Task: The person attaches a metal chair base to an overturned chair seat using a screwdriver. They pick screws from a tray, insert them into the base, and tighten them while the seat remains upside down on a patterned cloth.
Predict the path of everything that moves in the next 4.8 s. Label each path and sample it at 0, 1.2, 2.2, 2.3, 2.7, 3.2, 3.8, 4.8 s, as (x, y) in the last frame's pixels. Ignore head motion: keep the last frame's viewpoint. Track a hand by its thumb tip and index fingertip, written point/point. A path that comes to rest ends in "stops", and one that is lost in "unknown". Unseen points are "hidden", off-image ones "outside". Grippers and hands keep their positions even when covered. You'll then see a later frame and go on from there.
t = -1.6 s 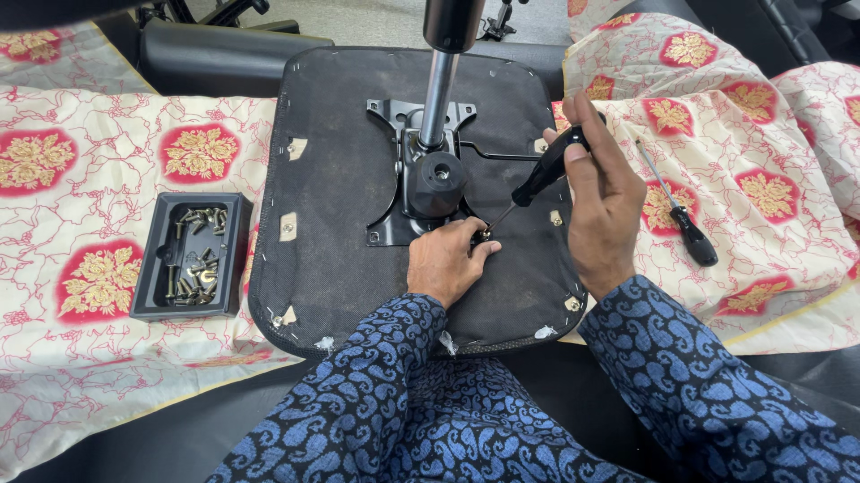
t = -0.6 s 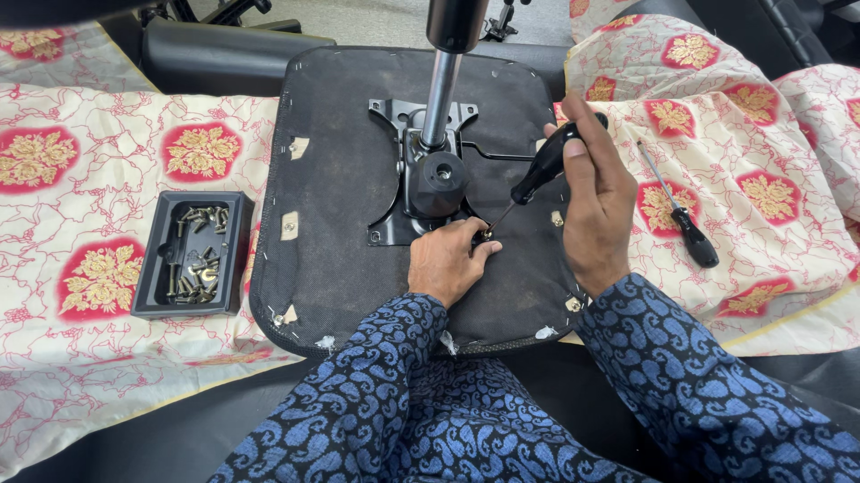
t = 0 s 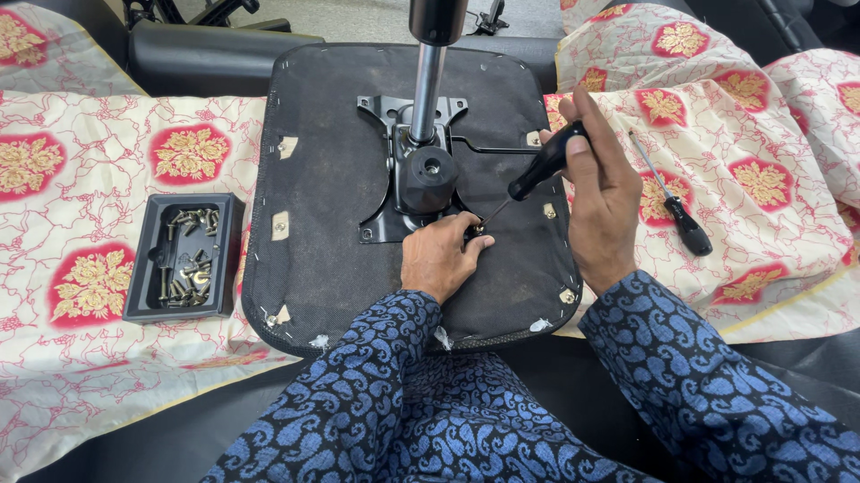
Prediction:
left hand: (492, 239)/(474, 224) (455, 310)/(453, 255) (478, 271)/(474, 229) (480, 271)/(478, 229) (489, 266)/(485, 227) (485, 265)/(481, 231) stops
right hand: (574, 139)/(579, 101) (523, 174)/(531, 137) (536, 161)/(540, 125) (555, 155)/(558, 116) (551, 163)/(561, 124) (559, 156)/(566, 122) (579, 167)/(583, 119) (565, 138)/(561, 93)

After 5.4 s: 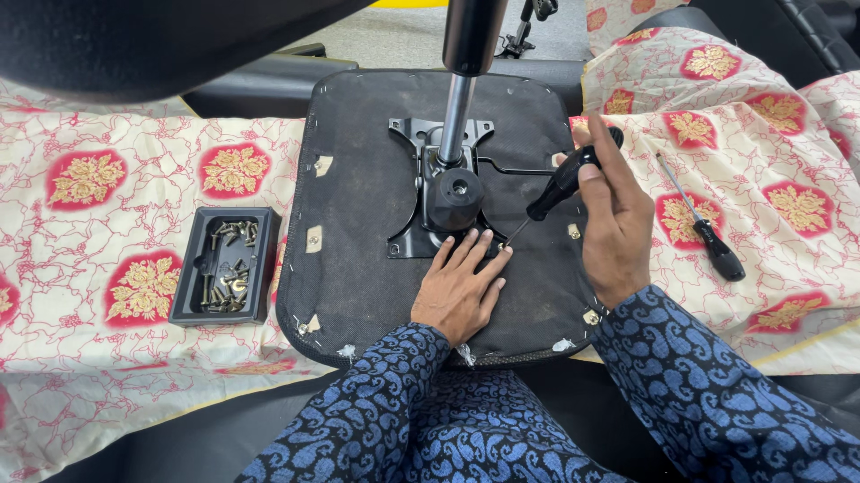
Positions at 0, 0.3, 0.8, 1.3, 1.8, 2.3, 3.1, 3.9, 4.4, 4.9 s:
right hand: (584, 166)/(591, 121) (560, 167)/(570, 139) (554, 173)/(562, 145) (564, 168)/(572, 132) (572, 163)/(581, 120) (583, 168)/(589, 122) (575, 156)/(574, 128) (581, 161)/(586, 118) (590, 165)/(603, 112) (585, 163)/(573, 126)

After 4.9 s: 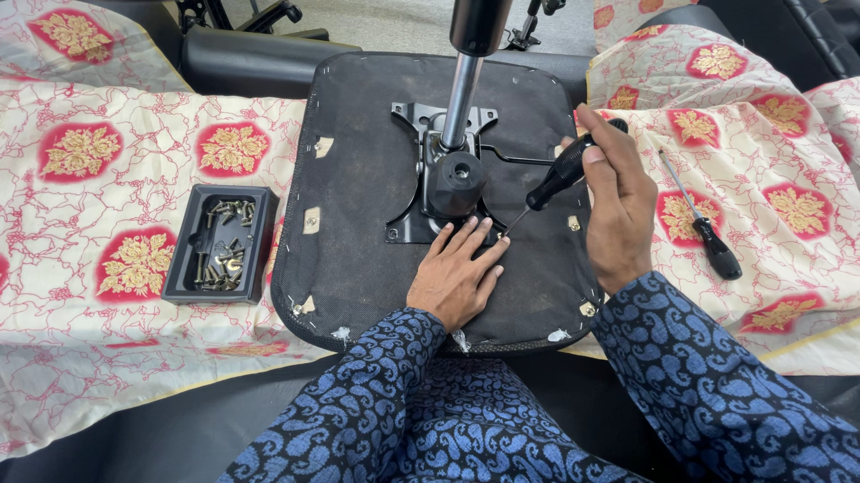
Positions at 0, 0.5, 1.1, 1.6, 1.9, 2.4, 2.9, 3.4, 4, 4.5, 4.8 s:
right hand: (588, 147)/(578, 109) (580, 141)/(575, 110) (570, 146)/(573, 114) (559, 153)/(568, 119) (569, 150)/(575, 101) (585, 152)/(583, 108) (588, 149)/(596, 101) (598, 153)/(588, 114) (588, 157)/(595, 108) (588, 166)/(592, 116) (564, 159)/(577, 129)

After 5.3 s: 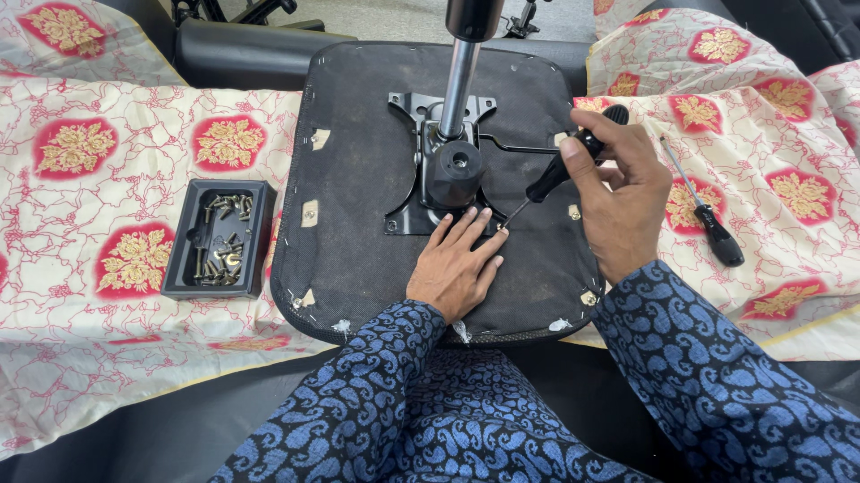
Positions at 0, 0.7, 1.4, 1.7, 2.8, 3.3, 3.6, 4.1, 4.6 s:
shorter black-handled screwdriver: (551, 177) (557, 180) (551, 174) (550, 178) (546, 176) (545, 173) (545, 175) (559, 188) (672, 221)
right hand: (565, 148)/(575, 117) (596, 148)/(598, 107) (581, 149)/(585, 105) (565, 144)/(577, 110) (554, 148)/(563, 116) (553, 151)/(566, 108) (546, 154)/(563, 117) (558, 161)/(591, 135) (710, 248)/(693, 245)

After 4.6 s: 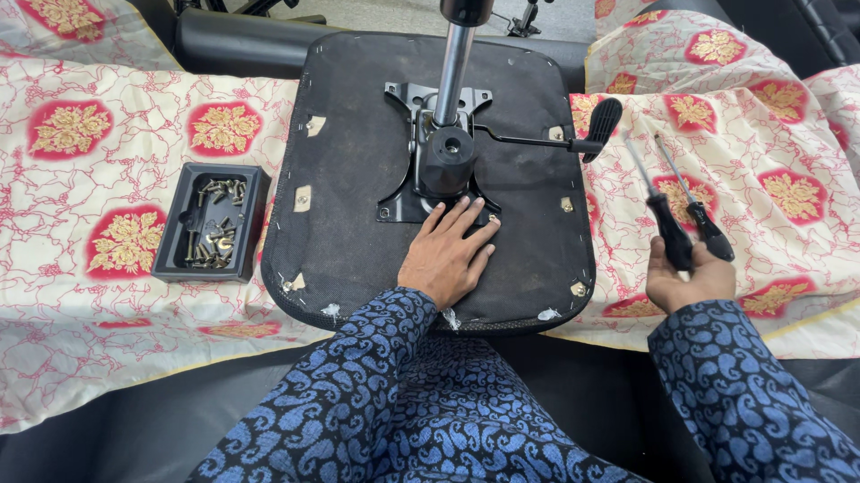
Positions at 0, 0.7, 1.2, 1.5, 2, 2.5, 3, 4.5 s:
shorter black-handled screwdriver: (664, 219) (627, 233) (629, 227) (627, 242) stops
left hand: (490, 250)/(496, 221) (490, 251)/(496, 222) (489, 252)/(494, 222) (472, 246)/(473, 228) (305, 246)/(300, 234) (226, 241)/(206, 230) (241, 247)/(226, 238) (267, 227)/(265, 200)
right hand: (701, 246)/(684, 243) (634, 261)/(612, 252) (631, 246)/(630, 252) (551, 200)/(561, 186) (368, 224)/(360, 217) (267, 232)/(253, 212) (265, 240)/(248, 220) (360, 235)/(358, 220)

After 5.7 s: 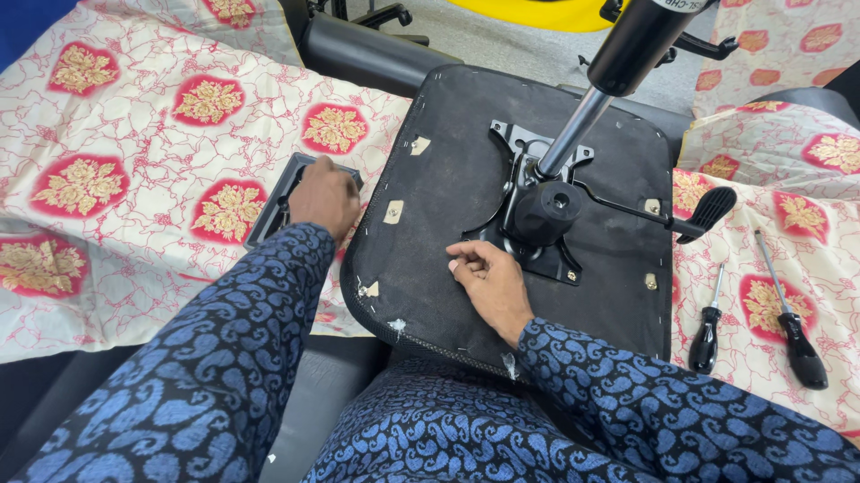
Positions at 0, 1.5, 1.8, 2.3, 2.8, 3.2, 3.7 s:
shorter black-handled screwdriver: (708, 326) (708, 326) (708, 326) (715, 304) (664, 217) (648, 183) (573, 204)
left hand: (356, 199)/(353, 198) (467, 220)/(463, 223) (475, 219)/(471, 218) (486, 227)/(467, 225) (485, 231)/(465, 229) stops
right hand: (453, 266)/(449, 252) (506, 256)/(506, 247) (651, 258)/(661, 253) (700, 316)/(722, 314) (645, 243)/(670, 231) (640, 178)/(709, 160) (576, 188)/(636, 143)

